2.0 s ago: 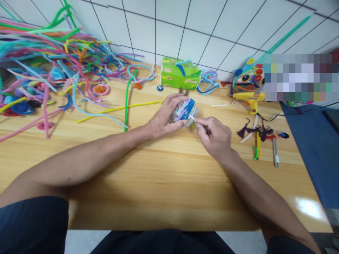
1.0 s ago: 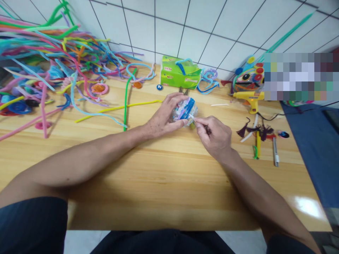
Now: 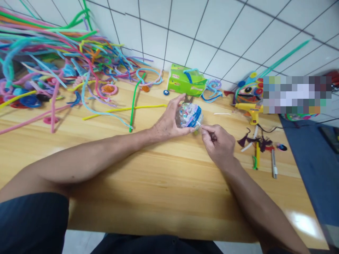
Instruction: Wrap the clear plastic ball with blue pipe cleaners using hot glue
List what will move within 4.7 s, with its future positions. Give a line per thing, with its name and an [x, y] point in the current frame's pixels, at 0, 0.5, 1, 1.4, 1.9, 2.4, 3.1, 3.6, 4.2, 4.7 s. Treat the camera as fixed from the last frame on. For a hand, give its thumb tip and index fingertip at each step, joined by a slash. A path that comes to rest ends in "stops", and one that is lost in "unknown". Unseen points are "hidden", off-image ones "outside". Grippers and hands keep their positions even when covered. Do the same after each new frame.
left hand: [193, 134]/[187, 95] [193, 130]/[194, 104] stops

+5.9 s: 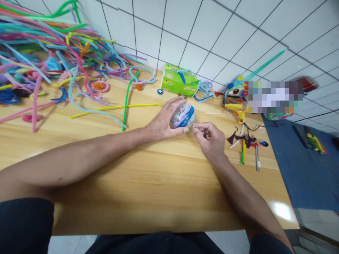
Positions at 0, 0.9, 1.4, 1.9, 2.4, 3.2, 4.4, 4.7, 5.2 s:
left hand: [187, 132]/[188, 101] [184, 129]/[189, 106] [184, 128]/[188, 106] [186, 125]/[188, 105] [184, 124]/[187, 104] [184, 121]/[188, 104] [185, 124]/[191, 105] stops

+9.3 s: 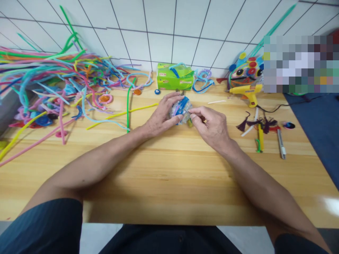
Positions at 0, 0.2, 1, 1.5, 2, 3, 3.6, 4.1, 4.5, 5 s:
small metal scissors: [193, 115] [193, 115] [193, 115] [193, 115] [204, 112] [216, 106] [222, 111] stops
thin white stick: [217, 102] [217, 102] [217, 102] [217, 102] [217, 102] [217, 102] [217, 102] [210, 102] [203, 100] [191, 106]
right hand: [193, 116]/[187, 115] [193, 116]/[186, 115] [194, 116]/[187, 115] [193, 117]/[187, 116] [196, 104]/[198, 107] [211, 95]/[213, 104] [219, 101]/[219, 104] [214, 103]/[217, 106] [209, 102]/[213, 109] [186, 110]/[190, 102]

